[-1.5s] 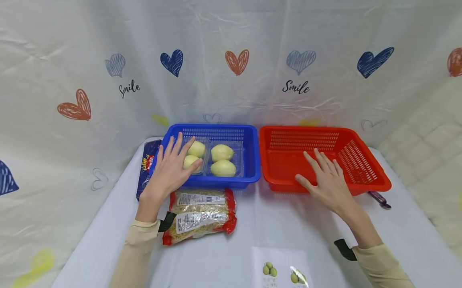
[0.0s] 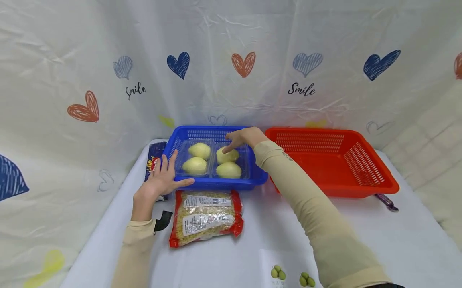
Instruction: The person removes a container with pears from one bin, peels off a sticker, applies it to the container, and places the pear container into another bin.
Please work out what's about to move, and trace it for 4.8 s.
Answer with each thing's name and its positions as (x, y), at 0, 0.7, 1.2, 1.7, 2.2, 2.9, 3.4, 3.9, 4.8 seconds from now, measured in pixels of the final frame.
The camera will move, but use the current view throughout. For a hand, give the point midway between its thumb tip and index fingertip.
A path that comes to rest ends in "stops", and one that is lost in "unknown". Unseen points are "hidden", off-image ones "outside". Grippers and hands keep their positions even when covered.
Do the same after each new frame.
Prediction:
clear plastic container of two pears: (230, 162) (233, 161) (237, 158) (241, 146) (255, 174) (262, 247) (257, 250) (264, 250) (263, 251)
right hand: (230, 145) (235, 146) (239, 141) (246, 131) (269, 151) (261, 217) (263, 221) (270, 219) (312, 287)

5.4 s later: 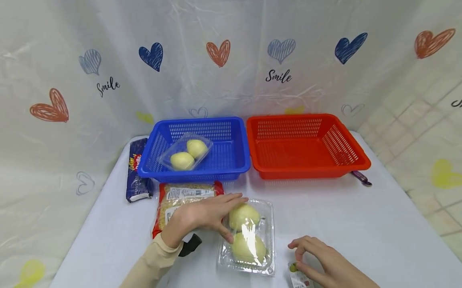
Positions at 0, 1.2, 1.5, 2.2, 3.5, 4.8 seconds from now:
clear plastic container of two pears: (247, 236) (247, 236) (247, 236) (247, 236) (248, 236) (314, 135)
white sticker with pear picture: (297, 276) (247, 220) (248, 221) (247, 221) (250, 224) (321, 143)
left hand: (246, 221) (242, 211) (243, 212) (243, 212) (224, 185) unknown
right hand: (300, 264) (253, 210) (253, 213) (249, 221) (251, 206) (331, 131)

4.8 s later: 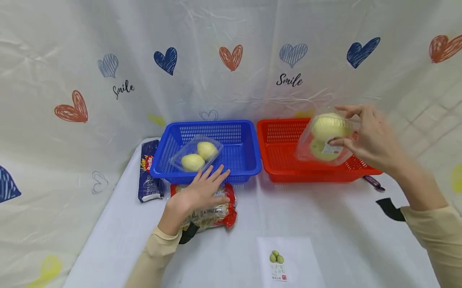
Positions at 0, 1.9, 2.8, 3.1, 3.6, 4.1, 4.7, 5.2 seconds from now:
clear plastic container of two pears: (327, 138) (328, 154) stops
clear plastic container of two pears: (199, 154) (199, 154) (197, 155) (194, 153) (205, 140) (230, 152) (239, 257) (242, 261)
right hand: (344, 133) (297, 126) (211, 143) (206, 136) (216, 131) (249, 141) (246, 230) (249, 234)

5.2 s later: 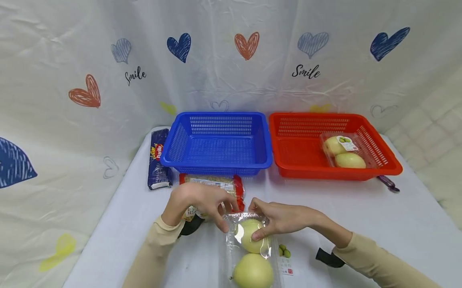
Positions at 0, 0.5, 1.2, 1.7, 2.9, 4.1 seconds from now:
white sticker with pear picture: (286, 260) (286, 260) (284, 253) (284, 215) (251, 254) (253, 250)
left hand: (238, 223) (241, 225) (241, 224) (241, 224) (239, 225) (222, 173)
right hand: (258, 229) (283, 224) (292, 258) (298, 219) (253, 254) (249, 219)

